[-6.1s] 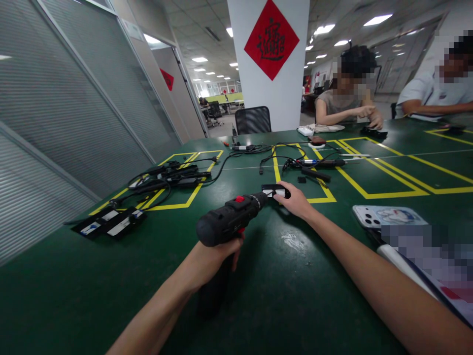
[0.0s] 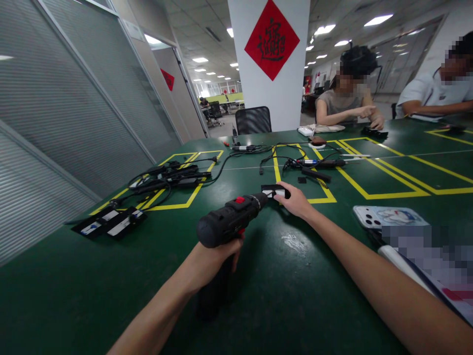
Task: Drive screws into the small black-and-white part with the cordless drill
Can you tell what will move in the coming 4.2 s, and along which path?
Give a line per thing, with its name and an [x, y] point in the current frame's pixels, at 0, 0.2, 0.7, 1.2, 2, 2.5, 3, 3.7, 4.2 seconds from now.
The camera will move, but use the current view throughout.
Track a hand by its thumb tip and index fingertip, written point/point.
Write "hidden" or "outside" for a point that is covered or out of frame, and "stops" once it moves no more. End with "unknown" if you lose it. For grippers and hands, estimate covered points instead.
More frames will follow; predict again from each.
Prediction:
left hand: [243, 241]/[245, 240] [241, 241]/[245, 240] [241, 242]/[244, 240] [240, 241]/[244, 241] [240, 241]/[244, 240] [239, 241]/[245, 235] [241, 243]/[244, 253] [238, 242]/[242, 249] [236, 244]/[234, 261]

